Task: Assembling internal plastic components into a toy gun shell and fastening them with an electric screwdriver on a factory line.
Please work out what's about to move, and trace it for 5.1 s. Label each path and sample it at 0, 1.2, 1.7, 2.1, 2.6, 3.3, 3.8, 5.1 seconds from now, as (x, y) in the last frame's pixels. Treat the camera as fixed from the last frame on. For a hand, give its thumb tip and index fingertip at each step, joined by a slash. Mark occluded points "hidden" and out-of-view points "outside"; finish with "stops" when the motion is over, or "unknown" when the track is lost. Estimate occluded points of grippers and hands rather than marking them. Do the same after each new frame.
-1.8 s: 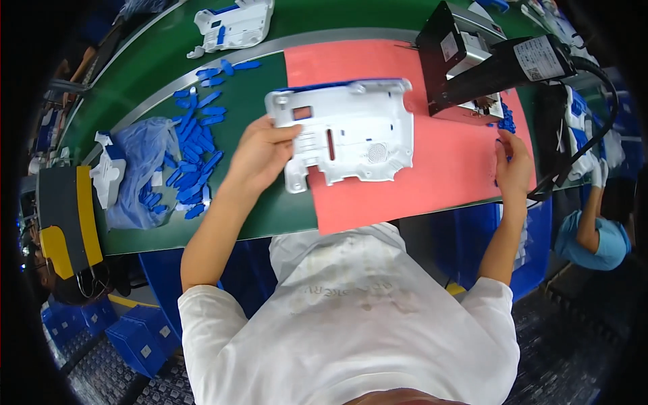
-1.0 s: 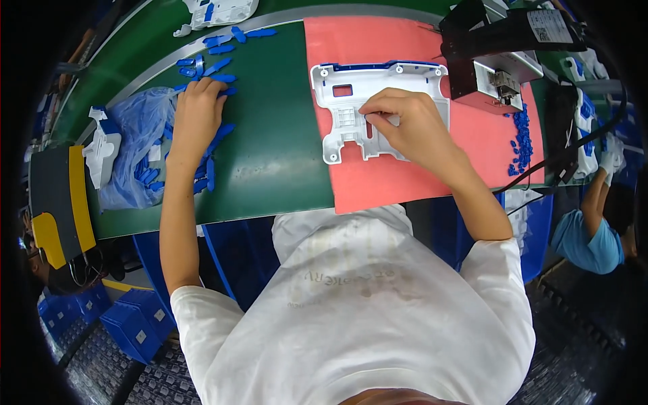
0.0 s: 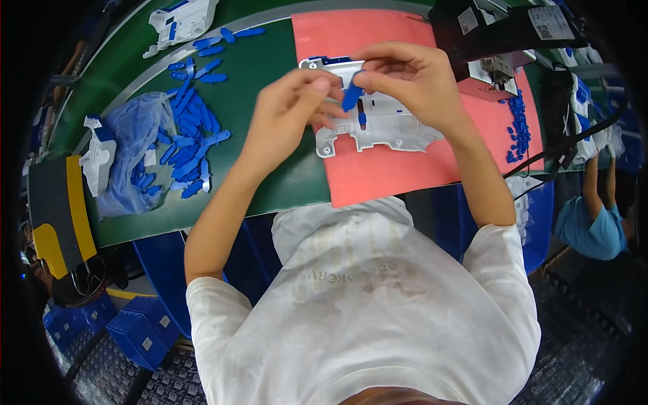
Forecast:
black electric screwdriver: (521, 30) (597, 117) (567, 73) (473, 12) (456, 11) (447, 9) (473, 18) (482, 35)
long blue plastic strip: (353, 93) (369, 107) (378, 89) stops
left hand: (323, 89)/(334, 84) (347, 147)/(363, 119) (355, 124)/(369, 98) (371, 126)/(375, 99) stops
right hand: (360, 78)/(352, 65) (594, 76)/(604, 78) (542, 55)/(562, 47) outside outside (389, 5)/outside (417, 4)/(422, 12) (435, 19)/outside

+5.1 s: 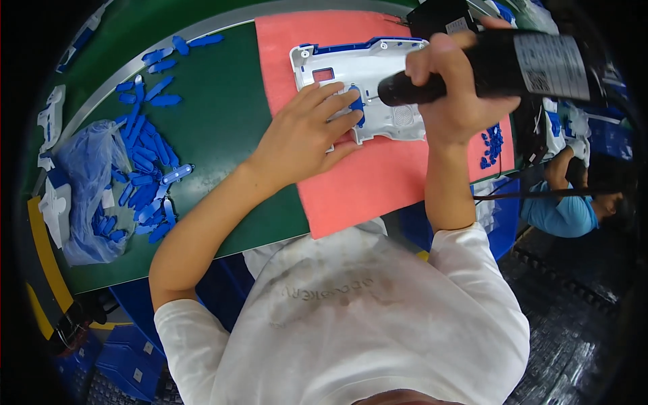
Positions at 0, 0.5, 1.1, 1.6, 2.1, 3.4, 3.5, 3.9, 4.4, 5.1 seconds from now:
black electric screwdriver: (494, 69) (488, 76) (478, 84) (576, 152) (555, 128) (476, 59) (466, 57) (455, 55) (580, 137) (535, 116)
right hand: (442, 41)/(482, 16) (432, 52)/(472, 25) (408, 67)/(455, 37) (572, 145)/(592, 128) (521, 119)/(553, 91) (471, 96)/(454, 11) (454, 88)/(446, 9) (413, 83)/(425, 15) (585, 158)/(561, 87) (554, 181)/(539, 63)

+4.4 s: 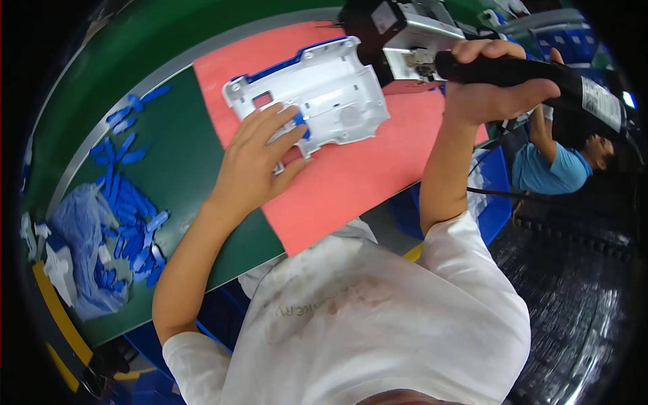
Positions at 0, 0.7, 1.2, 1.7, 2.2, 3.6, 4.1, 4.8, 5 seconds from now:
white and blue toy gun shell: hidden hidden hidden hidden hidden outside outside (258, 129) (282, 118)
black electric screwdriver: (532, 81) (462, 75) (381, 80) (362, 92) (376, 88) (437, 21) stops
left hand: (302, 162)/(301, 133) (296, 161)/(296, 130) (301, 158)/(298, 132) (301, 160)/(298, 131) (302, 160)/(300, 131) outside outside (244, 160)/(259, 156) (280, 156)/(293, 163)
right hand: (548, 103)/(499, 36) (513, 139)/(459, 17) (403, 130)/(350, 29) (413, 130)/(322, 107) (412, 132)/(339, 49) (455, 71)/(469, 64) (427, 80)/(431, 75) (424, 92)/(425, 88) (436, 91)/(437, 88)

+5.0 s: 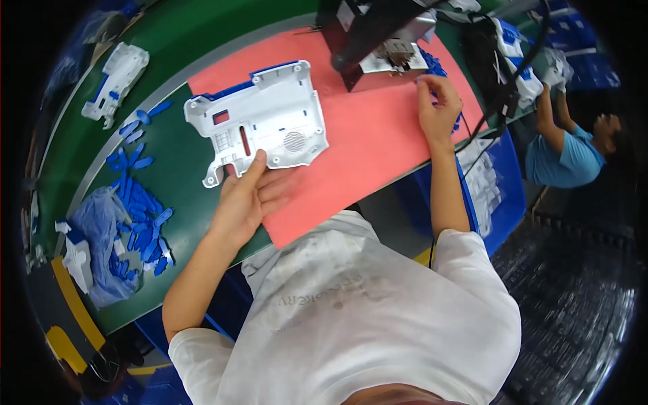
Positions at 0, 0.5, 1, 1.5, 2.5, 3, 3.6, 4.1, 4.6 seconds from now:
black electric screwdriver: (380, 25) (380, 25) (380, 25) (380, 25) (380, 25) (380, 25) (380, 25) (380, 25) (506, 55)
long blue plastic strip: hidden hidden hidden (209, 164) (208, 152) (242, 125) (260, 136) (263, 129) (263, 129)
small blue plastic button: hidden hidden (435, 89) (402, 98) (252, 125) hidden hidden hidden hidden
left hand: (264, 156)/(280, 162) (160, 222)/(150, 203) (170, 218)/(164, 211) (211, 167)/(209, 162) (207, 155)/(206, 143) (230, 129)/(239, 115) (264, 182)/(256, 148) (264, 184)/(262, 151) (254, 171)/(262, 141)
right hand: (422, 81)/(423, 77) (429, 100)/(430, 96) (440, 88)/(445, 84) (405, 105)/(400, 95) (259, 128)/(256, 120) (244, 118)/(228, 110) (255, 131)/(255, 117) (401, 33)/(462, 26) (490, 29)/(519, 17)

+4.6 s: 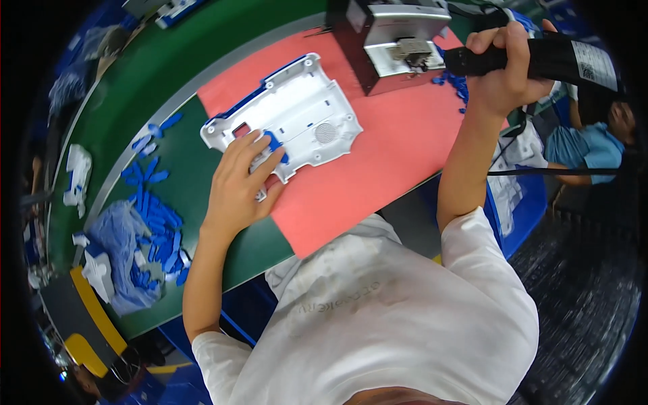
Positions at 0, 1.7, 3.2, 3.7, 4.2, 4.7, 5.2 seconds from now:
black electric screwdriver: (532, 61) (263, 51) (528, 52) (483, 34) (314, 60) (295, 71) (429, 56)
left hand: (274, 182)/(281, 152) (293, 167)/(294, 140) (279, 169)/(289, 139) (282, 171)/(289, 142) (290, 167)/(294, 139) (291, 165)/(294, 139) (285, 168)/(290, 139)
right hand: (514, 32)/(542, 18) (275, 57)/(266, 31) (528, 70)/(473, 30) (523, 74)/(468, 1) (358, 98)/(318, 13) (303, 117)/(289, 48) (419, 114)/(348, 58)

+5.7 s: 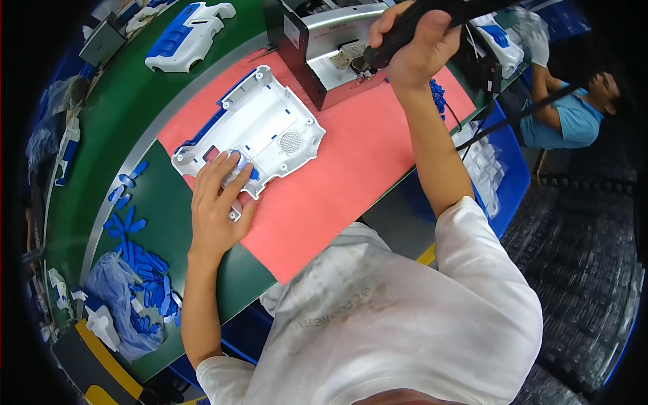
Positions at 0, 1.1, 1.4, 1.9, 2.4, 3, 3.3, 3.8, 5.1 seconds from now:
black electric screwdriver: (430, 20) (513, 1) (453, 17) (273, 75) (227, 94) (202, 118) (212, 112) (448, 6) (285, 133)
left hand: (246, 199)/(249, 169) (251, 198)/(241, 158) (249, 198)/(239, 158) (261, 198)/(245, 156) (259, 196)/(236, 157) (258, 196)/(234, 165) (261, 195)/(237, 161) (260, 197)/(243, 164) (267, 194)/(257, 166)
right hand: (455, 20)/outside (533, 13)/outside (464, 30)/outside (315, 113)/(249, 104) (232, 138)/(219, 135) (200, 179)/(185, 114) (223, 179)/(199, 118) (463, 10)/outside (243, 177)/(231, 142)

